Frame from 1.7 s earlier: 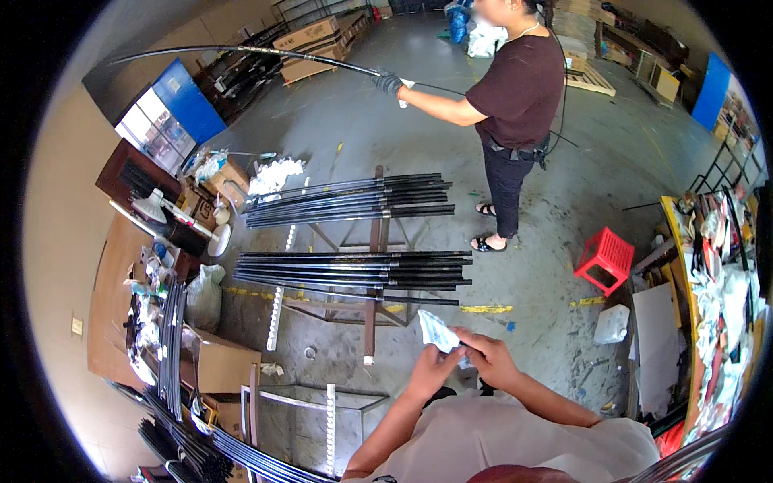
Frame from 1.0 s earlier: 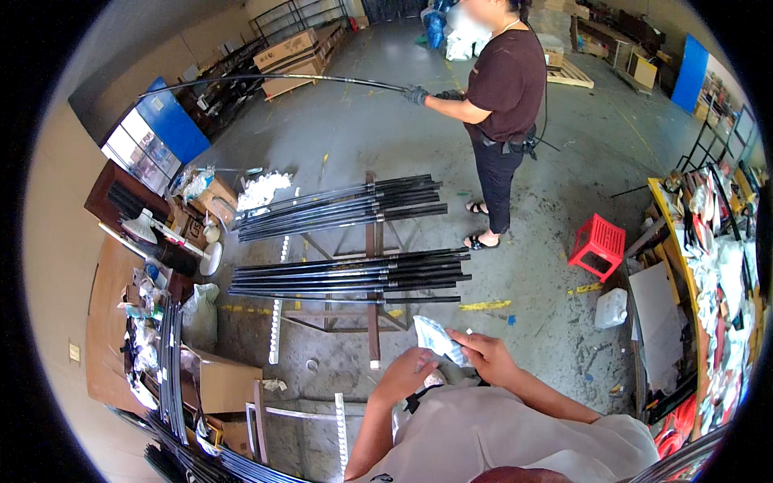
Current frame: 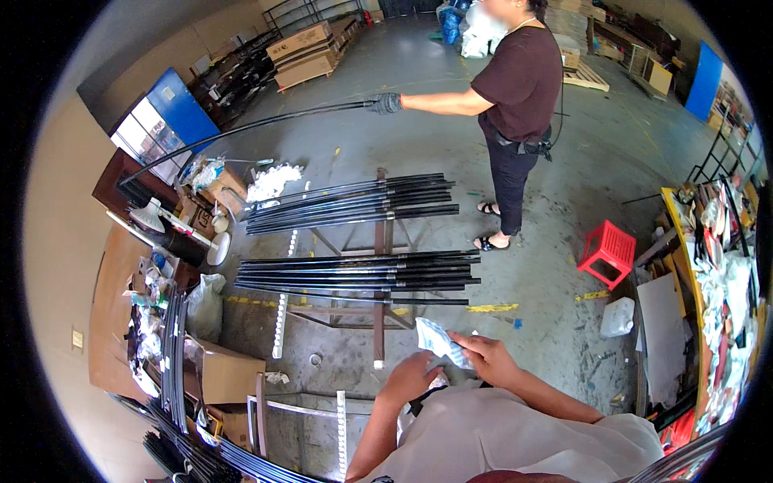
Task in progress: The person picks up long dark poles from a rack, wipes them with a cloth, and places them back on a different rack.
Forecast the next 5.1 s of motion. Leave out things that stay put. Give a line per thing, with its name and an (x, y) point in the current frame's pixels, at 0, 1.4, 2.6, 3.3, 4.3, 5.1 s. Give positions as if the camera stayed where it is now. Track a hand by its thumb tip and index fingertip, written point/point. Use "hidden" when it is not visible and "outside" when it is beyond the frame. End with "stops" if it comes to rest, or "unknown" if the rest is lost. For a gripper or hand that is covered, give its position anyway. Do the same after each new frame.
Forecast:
light blue wiping cloth: (441, 342) (435, 344) (440, 351) (443, 343) (439, 327) (414, 322)
thin black cleaning rod with yellow band: hidden hidden (584, 404) (585, 394) (462, 325) (464, 326)
left hand: (439, 370)/(431, 357) (419, 358)/(414, 349) (424, 351)/(426, 326) (432, 337)/(427, 319) (418, 327)/(417, 314) (374, 301)/(392, 301)
right hand: (466, 353)/(452, 332) (463, 355)/(446, 336) (463, 358)/(447, 338) (469, 349)/(451, 328) (473, 340)/(456, 322) (478, 339)/(469, 329)

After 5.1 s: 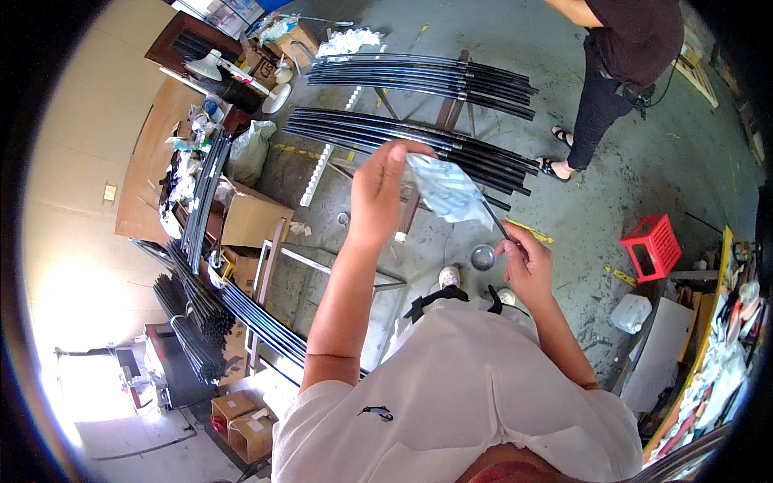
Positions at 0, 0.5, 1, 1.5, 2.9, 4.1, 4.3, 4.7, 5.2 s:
light blue wiping cloth: (447, 190) (452, 193) (438, 194) (457, 208) (479, 235) (498, 235) (503, 235) (473, 243) (424, 292)
long dark hollow pole: (350, 147) (350, 147) (350, 147) (350, 147) (350, 147) (406, 166) (400, 171) (296, 169) (251, 127)
thin black cleaning rod with yellow band: (498, 223) (501, 222) (485, 236) (483, 233) (500, 264) (521, 245) (530, 250) hidden hidden
left hand: (410, 149)/(431, 160) (440, 193)/(434, 183) (432, 180)/(429, 169) (453, 194)/(442, 180) (486, 233)/(491, 222) (489, 202)/(485, 205) (481, 210)/(477, 209) (360, 190)/(366, 173) (313, 185)/(329, 160)
right hand: (506, 244)/(501, 229) (510, 245)/(506, 228) (503, 264)/(496, 246) (502, 261)/(495, 245) (486, 267)/(509, 223) (509, 246)/(508, 222) (516, 249)/(515, 225) (494, 255)/(490, 237) (447, 294)/(436, 269)

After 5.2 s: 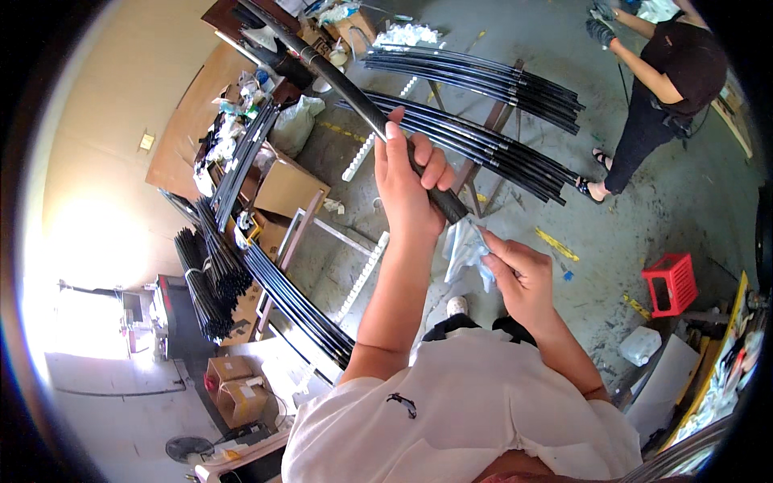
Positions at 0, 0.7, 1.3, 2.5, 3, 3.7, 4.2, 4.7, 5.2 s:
light blue wiping cloth: (467, 252) (378, 235) (265, 285) (351, 201) (340, 219) hidden hidden hidden hidden
long dark hollow pole: (332, 75) (235, 111) (208, 134) (222, 113) (241, 125) (247, 109) (262, 115) (286, 125) (278, 130)
thin black cleaning rod with yellow band: hidden (416, 272) (327, 343) (452, 281) (427, 303) (446, 284) (492, 296) (490, 282) (462, 291)
left hand: (390, 127)/(406, 111) (306, 174)/(313, 158) (288, 199)/(291, 186) (275, 157)/(280, 150) (291, 168)/(297, 164) (330, 163)/(335, 161) (341, 154)/(347, 157) (285, 126)/(301, 127) (276, 133)/(289, 137)
right hand: (488, 259)/(483, 232) (441, 314)/(446, 290) (399, 449)/(431, 439) (484, 326)/(485, 326) (457, 350)/(459, 354) (474, 361)/(473, 360) (519, 364)/(525, 370) (543, 372)/(549, 370) (512, 387)/(522, 400)

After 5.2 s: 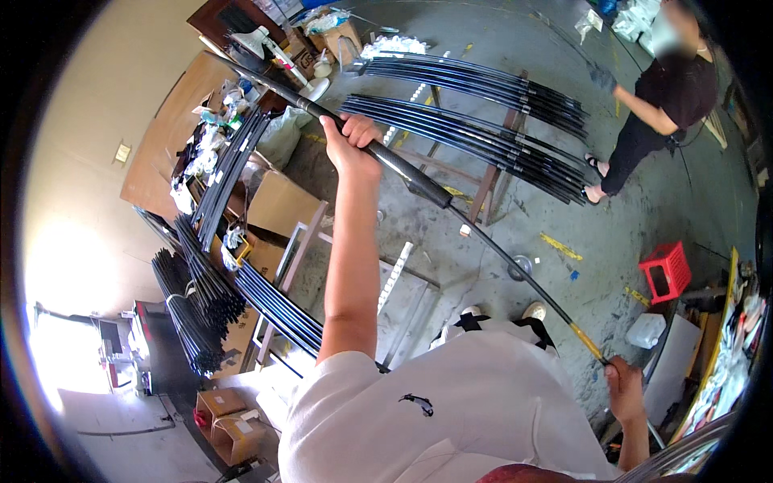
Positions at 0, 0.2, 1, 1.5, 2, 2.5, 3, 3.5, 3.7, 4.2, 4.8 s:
long dark hollow pole: (320, 114) (374, 115) (320, 129) (356, 164) (314, 158) (324, 160) (392, 171) (407, 158) (401, 159) (303, 137) (246, 146)
thin black cleaning rod with yellow band: (537, 287) (543, 307) (535, 313) (578, 351) (591, 320) (559, 348) (555, 357) (641, 370) (636, 380) (545, 306) (494, 268)
left hand: (320, 115)/(343, 119) (380, 135)/(408, 142) (307, 130)/(332, 135) (369, 185)/(399, 196) (289, 132)/(308, 131) (302, 124)/(308, 147) (415, 180)/(423, 206) (482, 208)/(498, 209) (495, 234)/(498, 200) (458, 219)/(452, 214) (302, 151)/(306, 154)
right hand: (608, 364)/(611, 376) (572, 339)/(573, 357) (591, 368)/(586, 349) (549, 337)/(543, 311) (606, 342)/(616, 330) (583, 373)/(587, 372) (549, 363)/(563, 351) (597, 328)/(611, 329) (597, 336)/(607, 338) (552, 329)/(565, 318) (523, 298)/(528, 295)

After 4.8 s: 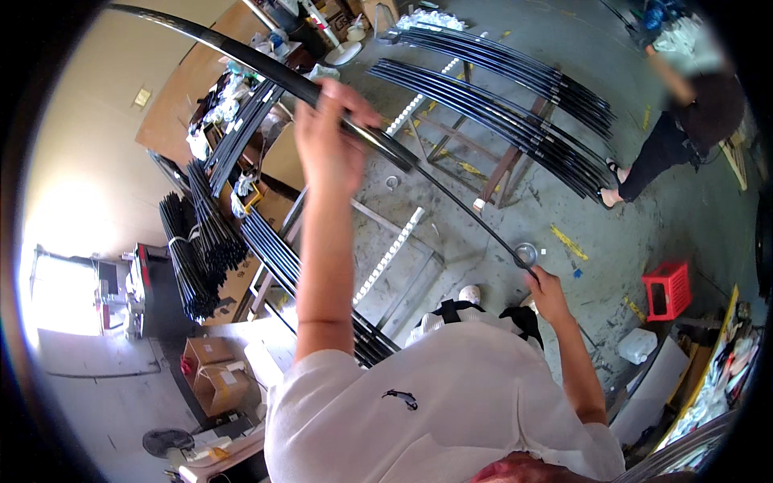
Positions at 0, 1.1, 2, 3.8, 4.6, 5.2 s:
long dark hollow pole: (278, 75) (320, 297) (330, 296) hidden hidden hidden
thin black cleaning rod with yellow band: (501, 243) (578, 245) (602, 225) (647, 461) (689, 428) hidden
left hand: (332, 86)/(335, 90) (402, 364)/(394, 370) (395, 345)/(381, 327) (522, 276)/(521, 271) unknown
right hand: (526, 277)/(531, 276) (569, 252)/(576, 271) (579, 269)/(580, 289) (661, 460)/(653, 452) unknown

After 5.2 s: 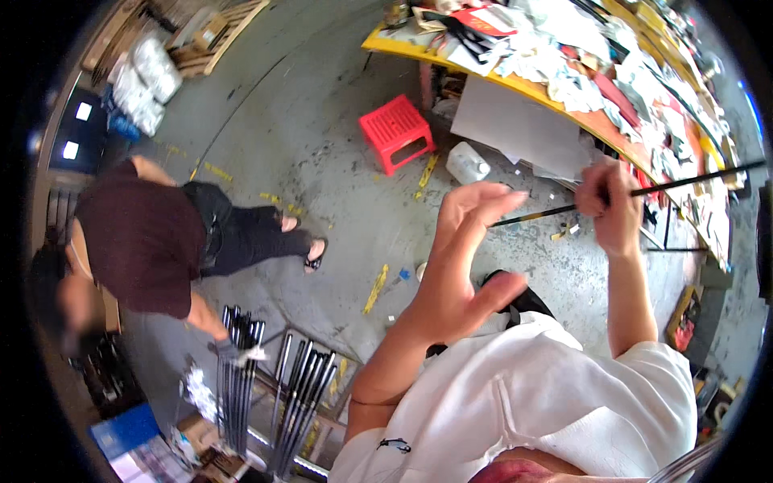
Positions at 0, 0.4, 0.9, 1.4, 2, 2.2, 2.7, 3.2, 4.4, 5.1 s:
thin black cleaning rod with yellow band: (628, 194) (538, 139) (437, 163) (479, 179) (470, 185) (468, 195) (483, 181) (483, 161) (508, 143) (507, 257)
pale blue-white rag: (568, 92) (568, 92) (568, 92) (577, 96) (571, 62) (564, 61) (566, 99) (577, 99) (609, 73) (523, 225)
left hand: (533, 292)/(522, 205) (519, 191)/(513, 176) (474, 156)/(473, 152) (492, 162)/(489, 161) (492, 165)/(489, 164) (488, 173)/(486, 170) (494, 164)/(488, 163) (496, 150)/(491, 153) (521, 141)/(509, 139) (523, 246)/(505, 238)
right hand: (621, 160)/(594, 187) (533, 143)/(515, 150) (570, 114)/(571, 115) (565, 97)/(566, 95) (584, 43)/(582, 44) (578, 44)/(573, 45) (574, 86)/(577, 81) (591, 92)/(593, 93) (629, 63)/(612, 58) (542, 227)/(518, 217)

